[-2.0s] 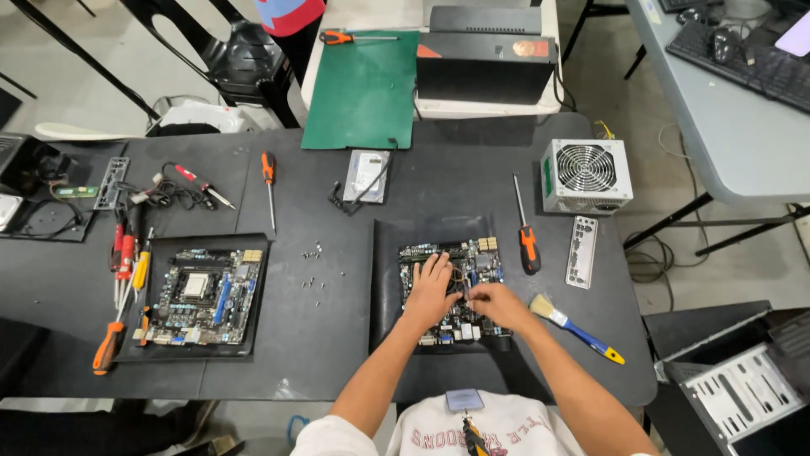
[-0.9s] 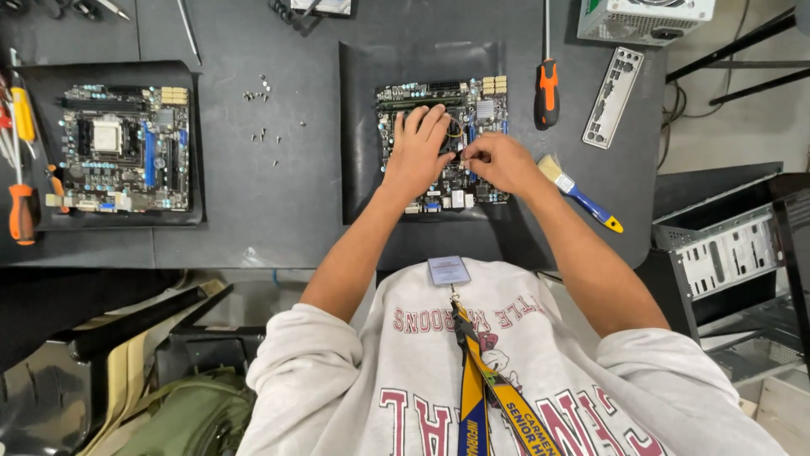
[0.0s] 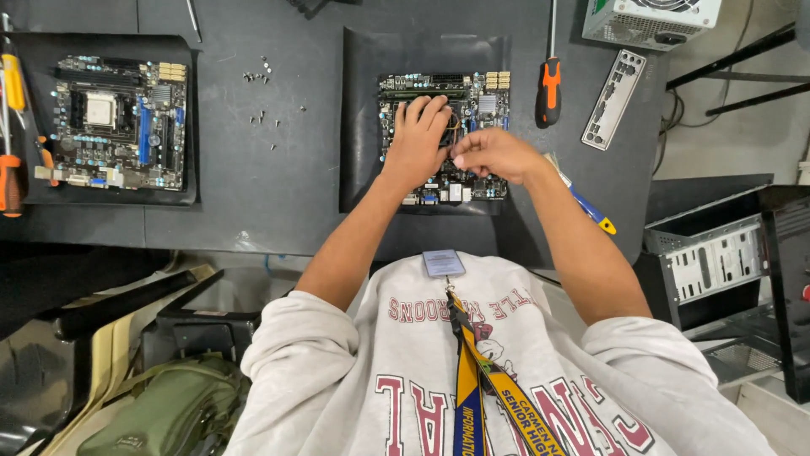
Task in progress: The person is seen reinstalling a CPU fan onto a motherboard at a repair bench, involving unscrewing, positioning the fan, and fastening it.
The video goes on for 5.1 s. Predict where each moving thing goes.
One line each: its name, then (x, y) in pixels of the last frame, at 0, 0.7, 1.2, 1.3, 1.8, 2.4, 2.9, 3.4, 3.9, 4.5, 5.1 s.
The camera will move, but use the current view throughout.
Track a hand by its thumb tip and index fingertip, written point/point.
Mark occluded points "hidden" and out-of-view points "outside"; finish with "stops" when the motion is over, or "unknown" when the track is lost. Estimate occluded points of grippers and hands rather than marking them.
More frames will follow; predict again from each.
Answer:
left hand: (447, 148)/(448, 111) (450, 145)/(449, 109) (451, 145)/(449, 110) (451, 144)/(449, 110) (450, 145)/(450, 106) (450, 146)/(454, 102) (452, 143)/(455, 111) (451, 144)/(458, 109) (458, 167)/(459, 163) (453, 160)/(459, 153) (455, 161)/(459, 161)
right hand: (455, 163)/(454, 157) (464, 156)/(462, 149) (466, 157)/(468, 153) (465, 158)/(467, 153) (462, 157)/(466, 154) (461, 158)/(462, 155) (460, 157)/(463, 153) (461, 160)/(464, 156) (464, 163)/(465, 158) (484, 148)/(470, 142) (470, 162)/(467, 158)

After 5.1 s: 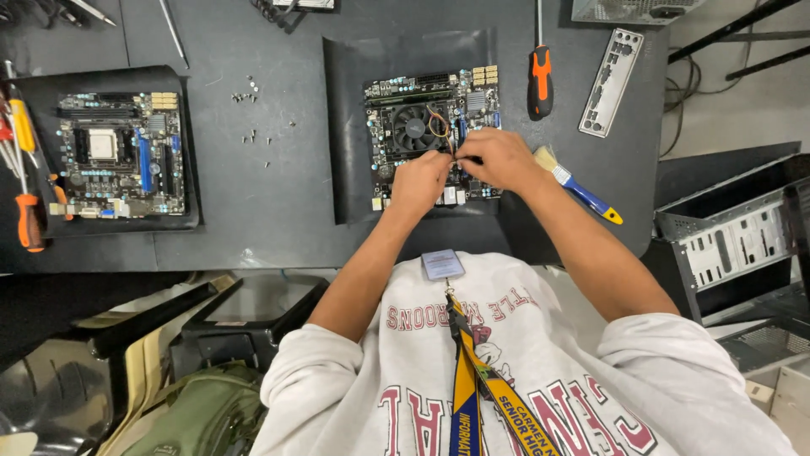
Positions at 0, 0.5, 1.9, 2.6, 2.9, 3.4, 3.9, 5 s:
CPU fan cable with connector: (442, 127) (443, 125) (435, 130) (430, 125) (433, 121) (435, 126) (436, 127) (450, 92)
left hand: (448, 164)/(452, 163) (448, 161)/(448, 172) (442, 171)/(444, 159) (443, 170)/(445, 158) (444, 172)/(445, 160) (443, 170)/(448, 156) (445, 165)/(451, 160) (427, 103)/(433, 94)
right hand: (463, 163)/(460, 159) (461, 158)/(460, 159) (443, 118)/(441, 119) (431, 139)/(436, 120) (437, 129)/(439, 124) (442, 134)/(447, 124) (452, 161)/(447, 155) (480, 94)/(473, 89)

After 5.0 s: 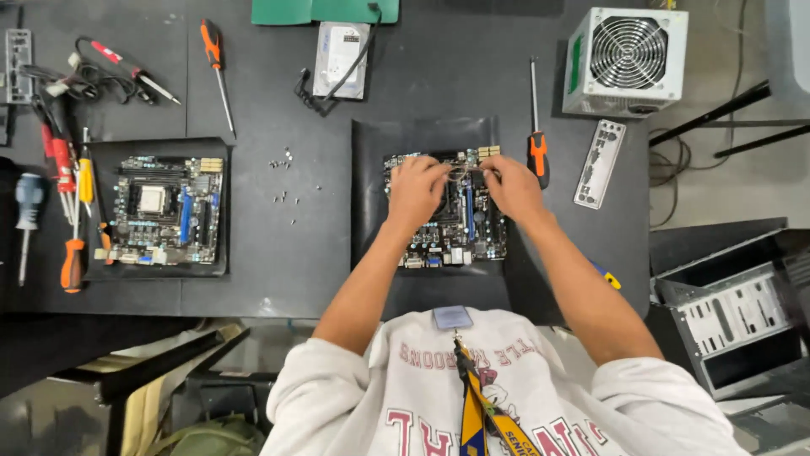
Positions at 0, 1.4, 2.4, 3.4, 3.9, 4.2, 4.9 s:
CPU fan cable with connector: (463, 168) (469, 204) (467, 208) (459, 199) stops
left hand: (443, 178)/(448, 170) (462, 197)/(453, 181) (462, 197)/(451, 168) (454, 232)/(460, 224) stops
right hand: (489, 171)/(483, 167) (475, 226)/(474, 230) (474, 228)/(474, 225) (468, 226)/(463, 223) (467, 231)/(465, 227) stops

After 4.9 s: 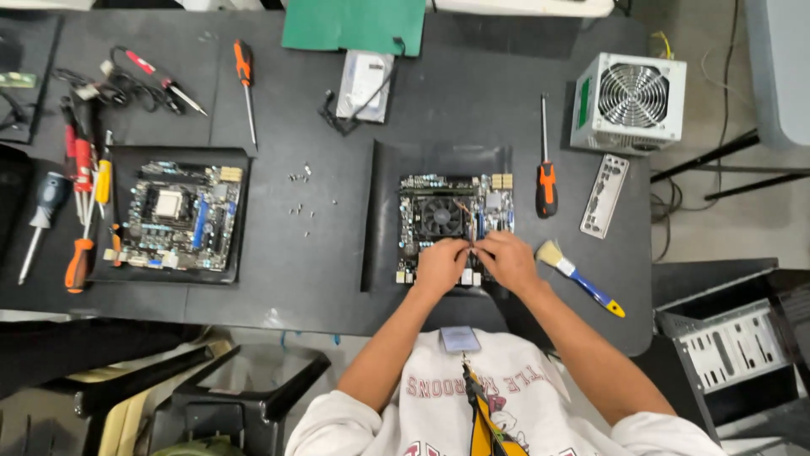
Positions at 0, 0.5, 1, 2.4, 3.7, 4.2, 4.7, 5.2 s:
right hand: (477, 250)/(474, 250) (478, 242)/(477, 244) (477, 245)/(475, 243) (481, 247)/(475, 242) (482, 249)/(478, 245) (485, 248)/(480, 244) (483, 255)/(487, 260) (526, 288)/(521, 279)

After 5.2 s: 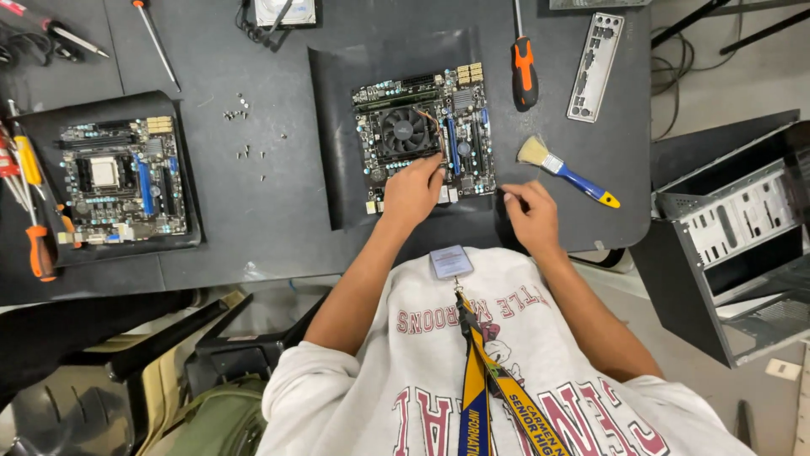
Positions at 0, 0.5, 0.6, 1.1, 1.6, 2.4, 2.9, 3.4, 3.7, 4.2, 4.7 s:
gray power supply unit: (600, 4) (600, 4) (600, 4) (600, 4) (600, 4) (600, 4) (600, 4) (600, 4) (600, 4) (600, 4) outside
CPU fan cable with connector: (437, 128) (434, 125) (434, 125) (421, 120) (424, 123) (396, 107) stops
left hand: (441, 170)/(443, 154) (352, 162)/(330, 147) (349, 163)/(325, 151) (344, 175)/(324, 168) (342, 178)/(323, 171) (310, 170)/(316, 170) (323, 169)/(328, 171) (320, 168)/(325, 187) (334, 172)/(326, 177) (329, 166)/(323, 166) (333, 171)/(327, 171)
right hand: (510, 195)/(503, 186) (476, 158)/(478, 154) (447, 138)/(452, 129) (431, 134)/(441, 139) (431, 133)/(446, 144) (564, 167)/(561, 163) (546, 186)/(546, 183) (549, 188)/(547, 181) (550, 191)/(550, 183) (536, 178)/(536, 178) outside

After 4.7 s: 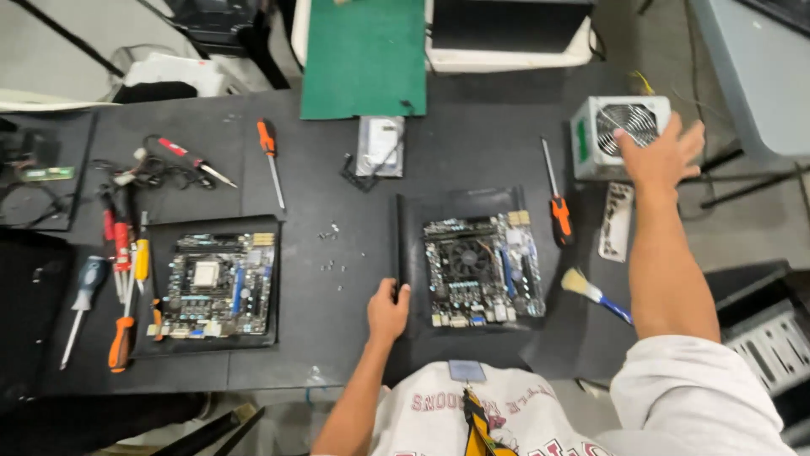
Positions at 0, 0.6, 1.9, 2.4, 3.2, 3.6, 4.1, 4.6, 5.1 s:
orange and black long screwdriver: (556, 196) (556, 196) (553, 190) (603, 285) (613, 312) stops
gray power supply unit: (620, 138) (610, 135) (603, 122) stops
left hand: (406, 287)/(398, 286) (406, 289)/(401, 290) (401, 282)/(399, 282) (401, 289)/(399, 291) (411, 259)/(400, 251) (408, 264)/(401, 281) (411, 289)/(403, 299) (415, 289)/(399, 298) (410, 286)/(405, 292)
right hand: (620, 134)/(672, 118) (613, 112)/(670, 106) (548, 210)/(559, 199) (598, 301)/(607, 289) (605, 326)/(614, 317) stops

